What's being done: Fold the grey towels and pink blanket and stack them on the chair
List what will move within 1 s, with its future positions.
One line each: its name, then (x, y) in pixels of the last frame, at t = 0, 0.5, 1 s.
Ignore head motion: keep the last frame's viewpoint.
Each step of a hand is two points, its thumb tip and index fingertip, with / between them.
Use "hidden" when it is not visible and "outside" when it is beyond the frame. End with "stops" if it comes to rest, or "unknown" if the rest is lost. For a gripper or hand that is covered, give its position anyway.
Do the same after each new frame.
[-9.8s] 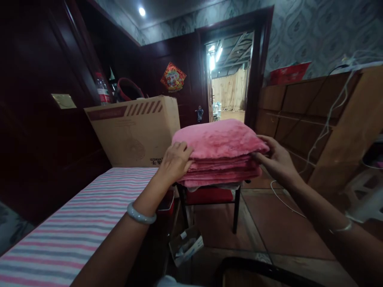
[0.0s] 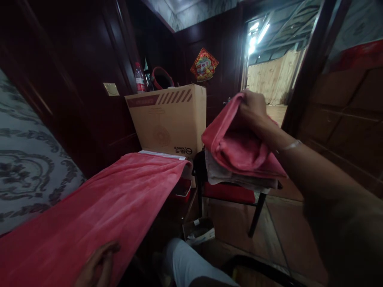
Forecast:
pink fleece blanket: (241, 145) (157, 198) (24, 283)

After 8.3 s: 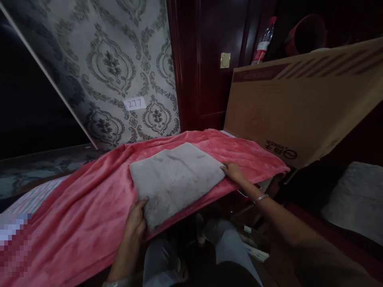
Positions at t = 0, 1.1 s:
grey towel: (177, 180) (169, 194)
left hand: (149, 198)/(148, 188) (125, 192)/(122, 190)
right hand: (223, 166)/(222, 166) (196, 156)/(198, 156)

